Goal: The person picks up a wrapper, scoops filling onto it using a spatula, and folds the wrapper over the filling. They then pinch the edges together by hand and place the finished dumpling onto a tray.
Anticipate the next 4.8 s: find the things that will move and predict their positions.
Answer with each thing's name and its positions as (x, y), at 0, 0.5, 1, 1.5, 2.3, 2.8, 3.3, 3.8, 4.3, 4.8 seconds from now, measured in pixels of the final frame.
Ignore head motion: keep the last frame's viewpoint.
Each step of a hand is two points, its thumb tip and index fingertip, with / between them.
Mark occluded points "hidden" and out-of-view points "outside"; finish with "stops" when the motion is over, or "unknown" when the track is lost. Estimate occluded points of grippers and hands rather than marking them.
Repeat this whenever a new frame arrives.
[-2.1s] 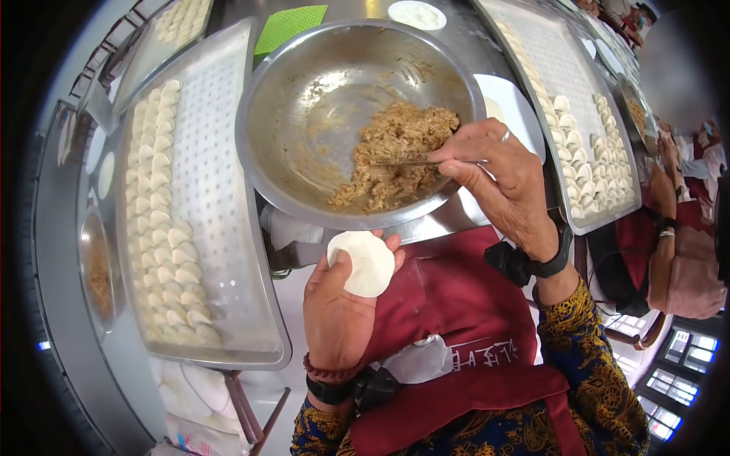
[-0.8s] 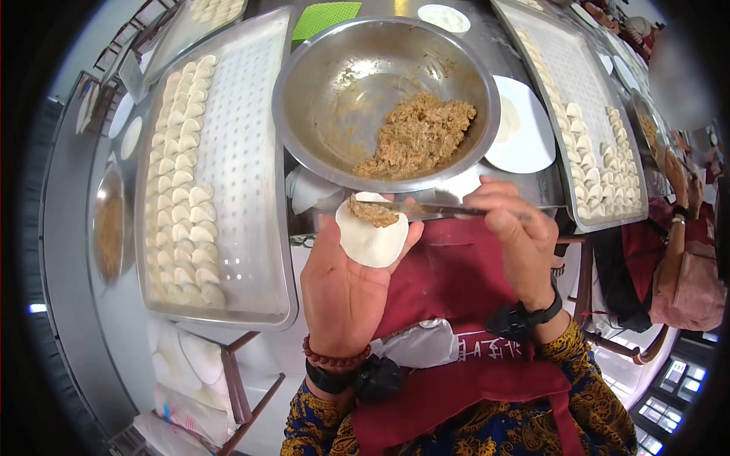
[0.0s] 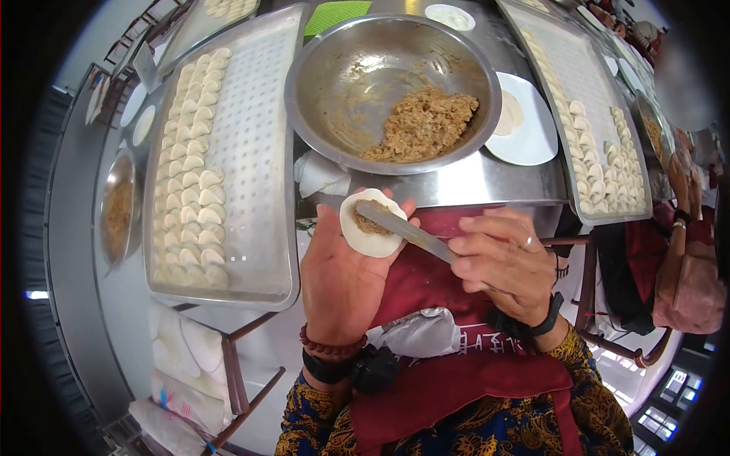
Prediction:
metal spatula: (416, 236) (423, 239) (474, 158) (462, 148) stops
white dumpling wrapper: (373, 222) (374, 223) (384, 215) (406, 212) (451, 235) (462, 236) (455, 225) (454, 226) (461, 225) (465, 235)
left hand: (321, 206)/(371, 191) (319, 205)/(371, 190) (330, 196)/(379, 185) (352, 191)/(402, 183) (416, 206)/(455, 200) (467, 237)/(467, 207) (436, 227)/(448, 200) (436, 235)/(449, 201) (449, 230)/(453, 196) (467, 240)/(455, 195)
right hand: (455, 289)/(454, 267) (463, 291)/(462, 269) (513, 197)/(521, 180) (472, 161)/(480, 143) (469, 249)/(470, 243) (470, 233)/(472, 224) (474, 223)/(477, 190) (475, 224)/(454, 206) (479, 221)/(469, 209) (477, 228)/(471, 212)

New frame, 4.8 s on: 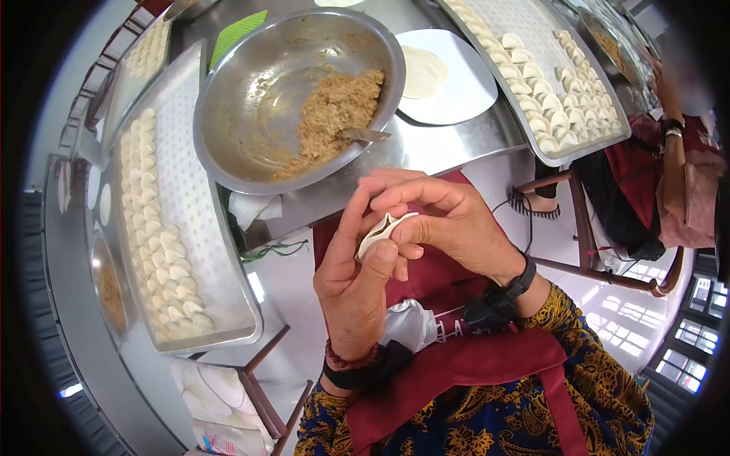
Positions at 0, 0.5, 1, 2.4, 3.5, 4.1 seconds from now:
white dumpling wrapper: (384, 231) (388, 227) (393, 238) (378, 237) (369, 255) (374, 241)
left hand: (384, 237)/(364, 189) (380, 239)/(376, 197) (389, 244)/(383, 200) (322, 220)/(386, 201) (343, 223)/(383, 205) (347, 222)/(389, 207)
right hand: (398, 219)/(384, 204) (400, 222)/(389, 212) (403, 234)/(392, 229) (383, 237)/(381, 231) (387, 242)/(376, 226) (385, 241)/(382, 235)

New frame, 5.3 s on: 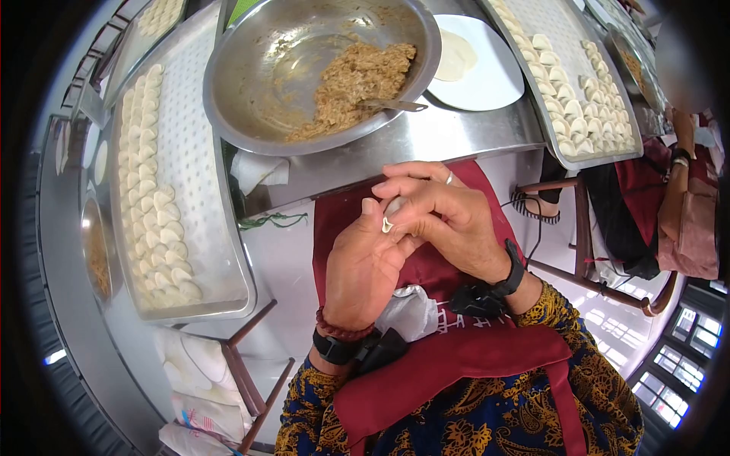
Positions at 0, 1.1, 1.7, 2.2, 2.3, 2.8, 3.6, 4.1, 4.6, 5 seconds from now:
white dumpling wrapper: (391, 215) hidden hidden (394, 218) (399, 214) (398, 220) (403, 217) (400, 204) (426, 204) (437, 207)
left hand: (363, 197)/(406, 183) (345, 194)/(405, 179) (337, 193)/(406, 178) (328, 195)/(402, 179) (328, 195)/(402, 178) (366, 202)/(401, 182) (377, 203)/(407, 179) (363, 193)/(400, 164) (390, 194)/(425, 164) (390, 201)/(422, 168)
right hand: (402, 216)/(401, 215) (398, 228)/(386, 218) (398, 234)/(387, 220) (398, 227)/(386, 212) (397, 223)/(388, 206) (400, 229)/(392, 206) (404, 217)/(396, 203) (405, 212)/(400, 185) (436, 210)/(439, 187) (452, 211)/(455, 189)

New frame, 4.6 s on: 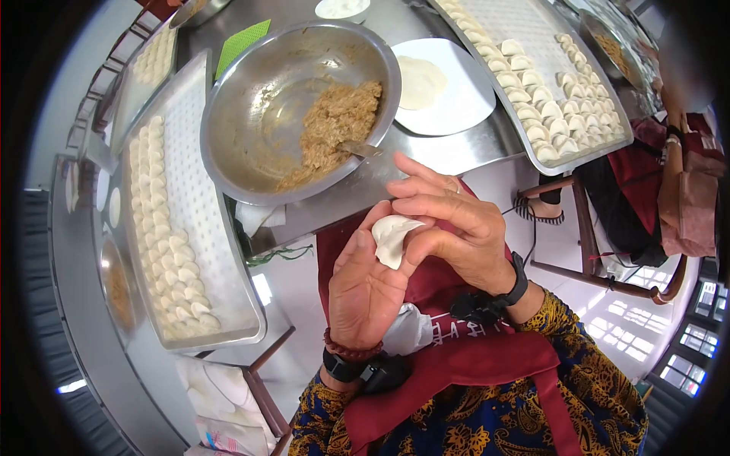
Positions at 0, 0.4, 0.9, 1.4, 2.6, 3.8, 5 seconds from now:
white dumpling wrapper: (392, 237) (402, 240) (418, 272) (437, 270) (494, 186) (554, 88) (563, 88)
left hand: (361, 232)/(392, 200) (361, 239)/(388, 205) (378, 259)/(418, 224) (384, 243)/(440, 226) (390, 178)/(442, 192) (390, 175)/(432, 183) (360, 198)/(401, 197)
right hand: (400, 242)/(399, 223) (416, 241)/(413, 223) (425, 275)/(423, 266) (441, 291)/(438, 273) (500, 174)/(493, 176) (560, 92)/(555, 89) (409, 101)/(413, 93)

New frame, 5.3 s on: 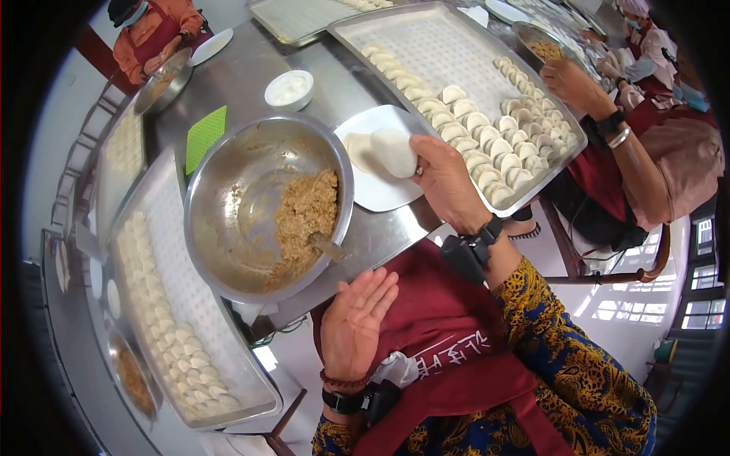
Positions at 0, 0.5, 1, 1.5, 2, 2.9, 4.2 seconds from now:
metal spatula: (328, 247) (328, 247) (324, 247) (308, 222) (309, 247) (307, 251) (333, 337)
white dumpling wrapper: (392, 152) (365, 288) (324, 321) (310, 323) (306, 317) (299, 315) (297, 323)
left hand: (338, 283)/(373, 274) (325, 282)/(367, 262) (309, 319)/(319, 298) (292, 321)/(304, 301) (279, 316)/(296, 294) (267, 313)/(284, 286) (254, 331)/(285, 301)
right hand: (415, 140)/(403, 144) (384, 292)/(379, 285) (333, 270)/(321, 241) (317, 228)/(310, 211) (329, 258)/(316, 242) (316, 251)/(311, 246) (382, 365)/(362, 355)

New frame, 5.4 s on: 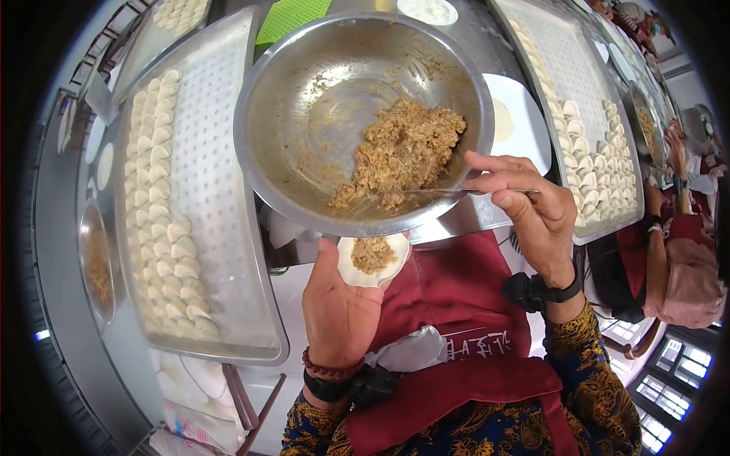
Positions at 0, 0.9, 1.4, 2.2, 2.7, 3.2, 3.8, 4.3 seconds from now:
metal spatula: (452, 190) (427, 180) (394, 275) (438, 270) (429, 203) (441, 208) stops
white dumpling wrapper: hidden hidden (356, 267) (361, 267) (388, 272) (430, 293) (451, 304) (451, 314)
right hand: (490, 195)/(482, 180) (499, 163)/(468, 158) (446, 321)/(439, 301) (480, 318)/(477, 309) (451, 223)/(453, 214) (468, 302)/(468, 293) (474, 311)/(475, 307) (473, 302)/(473, 297)

